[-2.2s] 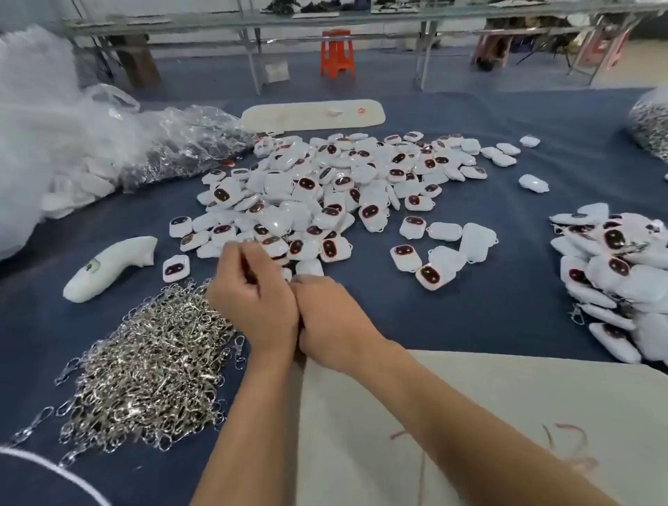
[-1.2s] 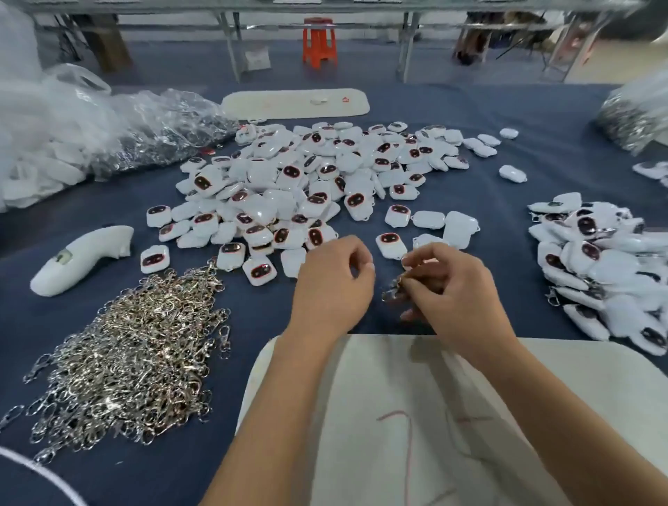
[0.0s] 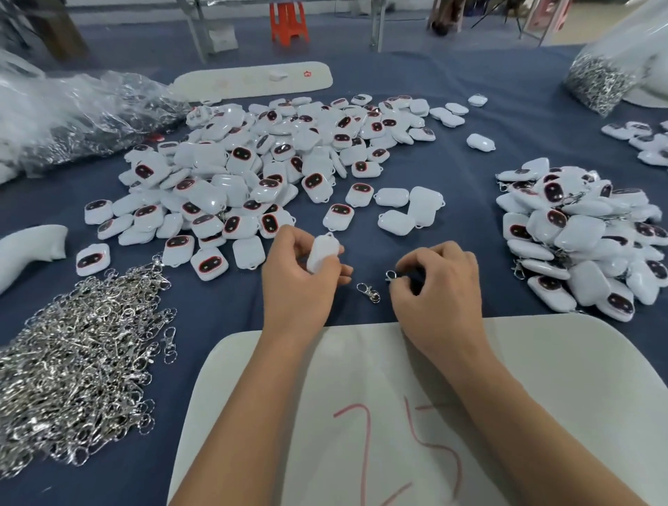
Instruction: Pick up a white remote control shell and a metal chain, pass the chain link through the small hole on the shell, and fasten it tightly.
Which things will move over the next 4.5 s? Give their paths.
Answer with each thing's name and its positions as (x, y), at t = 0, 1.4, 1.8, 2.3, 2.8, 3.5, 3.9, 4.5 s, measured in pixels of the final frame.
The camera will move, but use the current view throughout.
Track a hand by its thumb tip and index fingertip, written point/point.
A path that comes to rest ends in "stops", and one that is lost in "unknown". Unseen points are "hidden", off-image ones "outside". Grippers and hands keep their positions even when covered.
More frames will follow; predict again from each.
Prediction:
white remote shell with dark red button panel: (324, 251) (346, 265) (350, 266) (356, 263) (366, 258) (415, 274) (428, 266) (436, 261)
metal chain with clasp: (391, 276) (379, 258) (385, 266) (383, 262) (390, 243) (377, 271) (386, 264) (394, 256)
left hand: (326, 248)/(317, 252) (370, 261)/(376, 263) (377, 259)/(381, 265) (372, 254)/(377, 261) (376, 247)/(384, 248) (361, 262)/(372, 269) (374, 253)/(382, 262) (376, 244)/(386, 254)
right hand: (405, 276)/(397, 269) (389, 258)/(388, 254) (390, 257)/(386, 265) (395, 250)/(397, 260) (367, 272)/(364, 271) (389, 268)/(385, 267) (401, 258)/(396, 261) (400, 253)/(399, 258)

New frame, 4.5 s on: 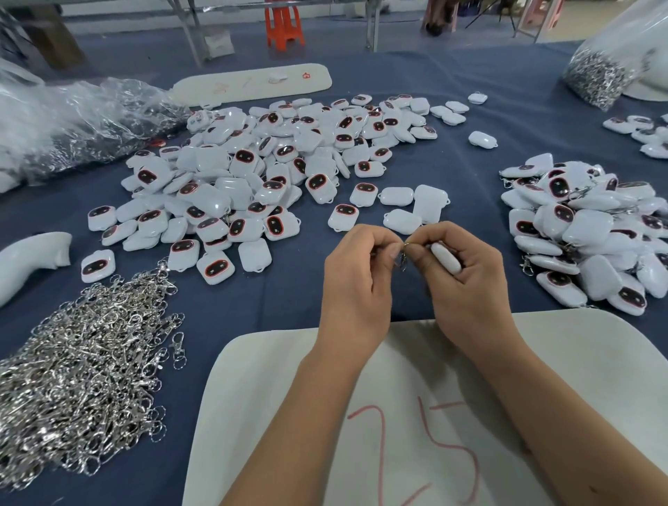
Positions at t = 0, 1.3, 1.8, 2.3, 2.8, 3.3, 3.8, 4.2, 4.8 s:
white remote shell with dark red button panel: (446, 258) (431, 258) (424, 253) (425, 259) (426, 263) (425, 255) (423, 262) (419, 247) (423, 251)
metal chain with clasp: (403, 255) (391, 255) (395, 272) (398, 276) (403, 270) (406, 260) (399, 273) (394, 247) (392, 246)
left hand: (385, 242)/(394, 253) (372, 250)/(379, 259) (370, 267)/(385, 270) (374, 274)/(392, 273) (371, 283)/(393, 276) (397, 260)/(403, 258) (370, 283)/(385, 285) (393, 252)/(395, 244) (388, 247)/(386, 244)
right hand: (408, 251)/(408, 256) (399, 253)/(409, 242) (419, 246)/(414, 245) (417, 255)/(409, 254) (415, 261)/(408, 258) (425, 249)/(413, 250) (412, 260)/(410, 256) (422, 239)/(409, 235) (420, 241)/(423, 244)

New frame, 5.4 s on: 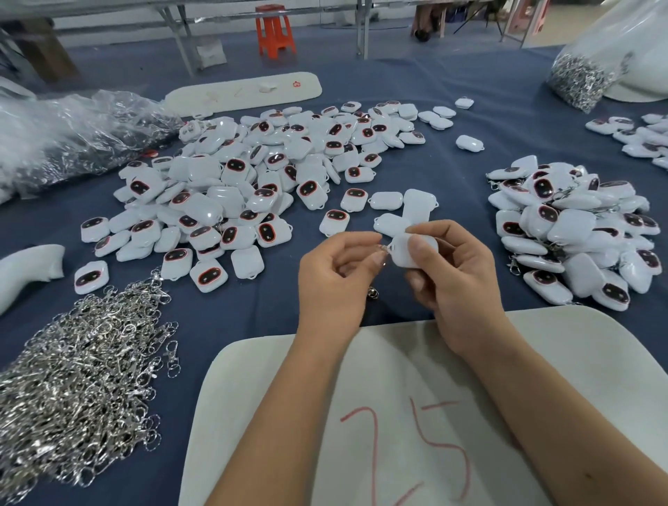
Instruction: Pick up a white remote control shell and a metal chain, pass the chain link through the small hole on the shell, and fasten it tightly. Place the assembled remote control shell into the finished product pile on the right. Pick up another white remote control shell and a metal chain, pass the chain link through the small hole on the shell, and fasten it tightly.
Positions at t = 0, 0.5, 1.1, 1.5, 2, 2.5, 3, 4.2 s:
white remote shell with dark red button panel: (411, 249) (409, 255) (407, 247) (404, 257) (473, 231) (568, 219) stops
white remote shell with dark red button panel: (334, 222) (334, 222) (334, 222) (334, 222) (334, 222) (334, 221) (334, 220) (405, 272)
metal chain with clasp: (383, 254) (379, 257) (381, 247) (371, 259) (444, 230) hidden hidden hidden
metal chain with clasp: (373, 293) (373, 293) (373, 293) (373, 293) (373, 293) (369, 292) (366, 290) (369, 256)
left hand: (378, 254)/(379, 243) (369, 260)/(380, 267) (375, 252)/(381, 246) (373, 258)/(378, 254) (438, 235)/(440, 231) (367, 226)/(377, 211) (302, 264)/(339, 224) (361, 235)/(365, 261)
right hand: (410, 243)/(410, 243) (410, 241)/(410, 251) (408, 237)/(404, 238) (405, 243)/(406, 253) (489, 218)/(495, 223) (458, 236)/(457, 214) (358, 275)/(372, 275) (364, 260)/(360, 262)

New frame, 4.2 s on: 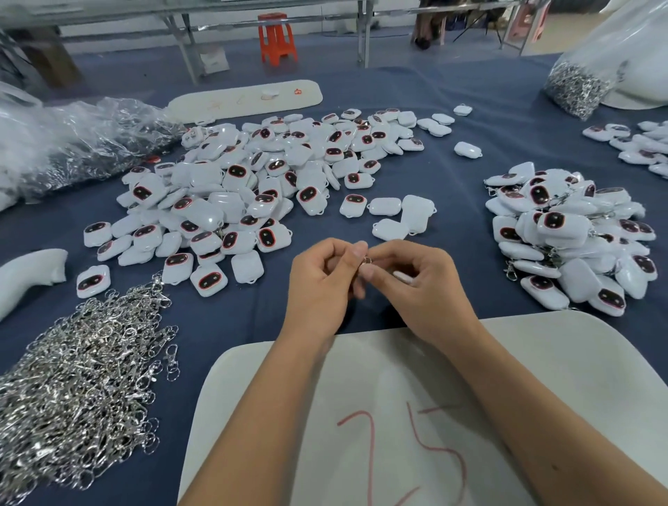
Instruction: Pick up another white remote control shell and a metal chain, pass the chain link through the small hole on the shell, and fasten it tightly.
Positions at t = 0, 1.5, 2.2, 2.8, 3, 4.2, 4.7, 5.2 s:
white remote shell with dark red button panel: (403, 276) (417, 265) (416, 267) (409, 270) (410, 270) (413, 269) stops
metal chain with clasp: (366, 261) (377, 257) (380, 260) (374, 268) (375, 268) (377, 261) stops
left hand: (360, 240)/(364, 266) (372, 266)/(370, 265) (371, 263)/(375, 260) (363, 268)/(372, 270) (362, 264)/(371, 267) (362, 254)/(369, 265) (364, 252)/(371, 263) (365, 259)/(371, 269)
right hand: (363, 265)/(359, 267) (385, 256)/(381, 260) (389, 255)/(381, 257) (388, 261)/(379, 266) (389, 257)/(381, 265) (394, 253)/(385, 259) stops

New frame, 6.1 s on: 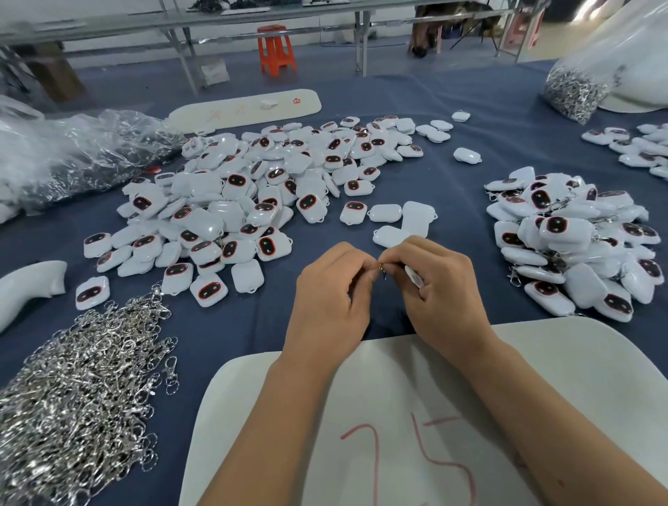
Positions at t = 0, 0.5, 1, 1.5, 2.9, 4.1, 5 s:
white remote shell with dark red button panel: (414, 275) (417, 273) (423, 269) (419, 273) (426, 268) (414, 257) (413, 265)
metal chain with clasp: (382, 270) (379, 267) (381, 261) (380, 270) (385, 255) (383, 272) (387, 275)
left hand: (365, 269)/(372, 278) (369, 267)/(374, 275) (369, 257)/(379, 264) (367, 268)/(378, 274) (372, 252)/(381, 258) (372, 275)/(377, 281) (375, 281)/(378, 284)
right hand: (396, 265)/(386, 271) (390, 262)/(384, 266) (385, 262)/(380, 262) (389, 265)/(384, 271) (389, 256)/(388, 261) (403, 248)/(401, 251) (400, 255)/(395, 262)

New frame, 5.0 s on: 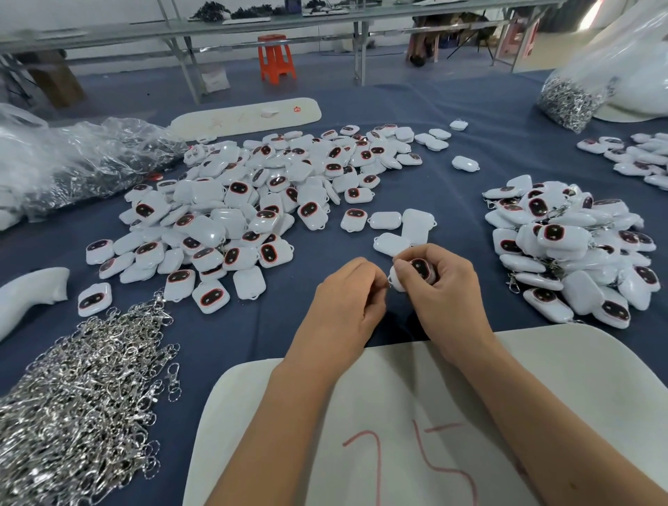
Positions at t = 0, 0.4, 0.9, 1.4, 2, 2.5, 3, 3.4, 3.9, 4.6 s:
white remote shell with dark red button panel: (413, 272) (411, 278) (409, 281) (402, 282) (416, 282) (411, 266) (415, 272) (412, 278) (411, 282) (414, 294)
left hand: (376, 288)/(379, 292) (376, 295)/(380, 297) (374, 280)/(378, 289) (371, 280)/(377, 288) (365, 271)/(375, 282) (369, 278)/(379, 288) (371, 287)/(382, 295) (367, 296)/(383, 294) (368, 291)/(379, 293) (364, 278)/(374, 285)
right hand: (401, 263)/(395, 269) (399, 270)/(394, 279) (393, 270)/(390, 276) (386, 278)/(374, 284) (389, 274)/(384, 281) (399, 259)/(408, 256) (404, 263)/(408, 267) (400, 272)/(401, 275) (398, 276)/(397, 278) (381, 280)/(379, 282)

